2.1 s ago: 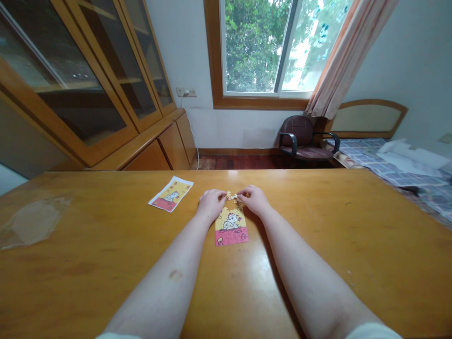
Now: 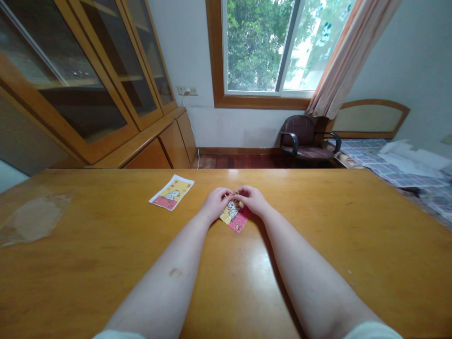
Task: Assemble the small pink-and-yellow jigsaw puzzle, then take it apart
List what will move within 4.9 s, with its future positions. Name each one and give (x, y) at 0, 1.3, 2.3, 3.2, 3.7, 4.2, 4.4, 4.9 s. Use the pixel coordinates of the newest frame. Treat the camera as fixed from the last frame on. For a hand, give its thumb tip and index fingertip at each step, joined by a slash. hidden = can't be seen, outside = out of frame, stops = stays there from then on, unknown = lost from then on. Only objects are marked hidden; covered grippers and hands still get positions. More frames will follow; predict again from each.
left hand: (233, 197)/(233, 197) (232, 195)/(233, 194) (217, 195)/(222, 192) (227, 203)/(235, 197) (224, 196)/(230, 191) (229, 202)/(229, 198) (228, 201)/(229, 196) (232, 196)/(233, 194)
right hand: (233, 198)/(234, 195) (235, 195)/(235, 197) (241, 192)/(241, 189) (239, 193)/(237, 191) (238, 192)/(235, 193) (239, 191)/(238, 191) (240, 190)/(238, 191) (235, 196)/(235, 196)

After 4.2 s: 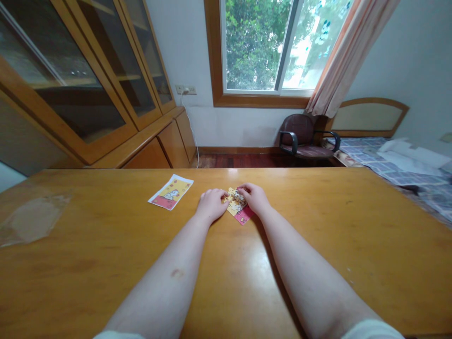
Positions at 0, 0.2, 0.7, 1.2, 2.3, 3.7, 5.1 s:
right hand: (239, 190)/(237, 191) (240, 190)/(238, 190) (235, 195)/(235, 195) (234, 196)/(233, 196) (234, 199)/(231, 197) (237, 198)/(237, 199) (237, 191)/(237, 192)

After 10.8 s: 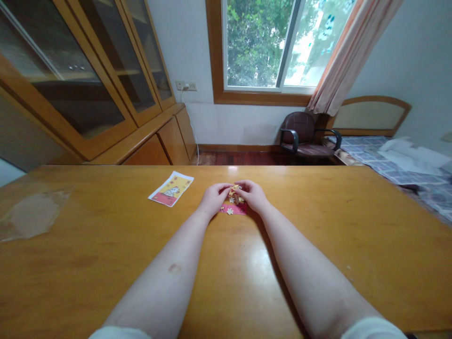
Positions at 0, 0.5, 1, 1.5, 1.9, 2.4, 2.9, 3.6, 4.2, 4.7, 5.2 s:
left hand: (230, 190)/(233, 187) (231, 194)/(231, 179) (231, 192)/(232, 190) (232, 192)/(234, 194) (229, 190)/(231, 192) (227, 191)/(229, 191) (233, 197)/(237, 198) (233, 193)/(233, 185) (231, 193)/(232, 192) (241, 218)/(243, 204) (241, 218)/(242, 209)
right hand: (233, 190)/(234, 186) (234, 191)/(234, 190) (235, 188)/(238, 186) (235, 188)/(239, 187) (237, 187)/(240, 188) (240, 189)/(238, 190) (241, 186)/(238, 187) (236, 190)/(235, 192) (239, 188)/(239, 190) (244, 183)/(242, 187) (244, 183)/(242, 187)

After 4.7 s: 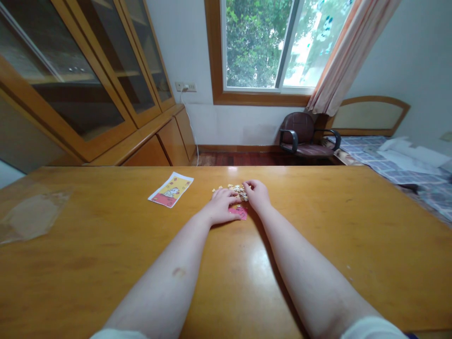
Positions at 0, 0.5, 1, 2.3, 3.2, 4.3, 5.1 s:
small pink-and-yellow jigsaw puzzle: (238, 206) (238, 207) (234, 205) (237, 207) (228, 204) (232, 199) (232, 198)
left hand: (241, 218)/(243, 204) (241, 219)/(242, 209) (234, 196)/(235, 194) (240, 210)/(242, 205) (225, 188)/(226, 187) (232, 203)/(233, 203) (225, 195)/(228, 194)
right hand: (244, 183)/(242, 187) (243, 184)/(242, 187) (236, 188)/(234, 190) (241, 189)/(239, 188) (230, 210)/(233, 205) (230, 206)/(237, 202) (233, 204)/(235, 201)

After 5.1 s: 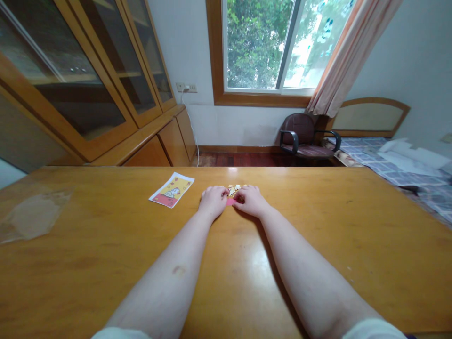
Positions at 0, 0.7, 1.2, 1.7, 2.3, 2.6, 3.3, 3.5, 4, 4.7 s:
left hand: (225, 196)/(229, 195) (235, 203)/(238, 195) (232, 195)/(236, 193) (231, 193)/(236, 191) stops
right hand: (234, 204)/(236, 201) (240, 187)/(239, 191) (241, 191)/(237, 189) (241, 191)/(234, 190) (236, 194)/(232, 192) (238, 191)/(236, 188) stops

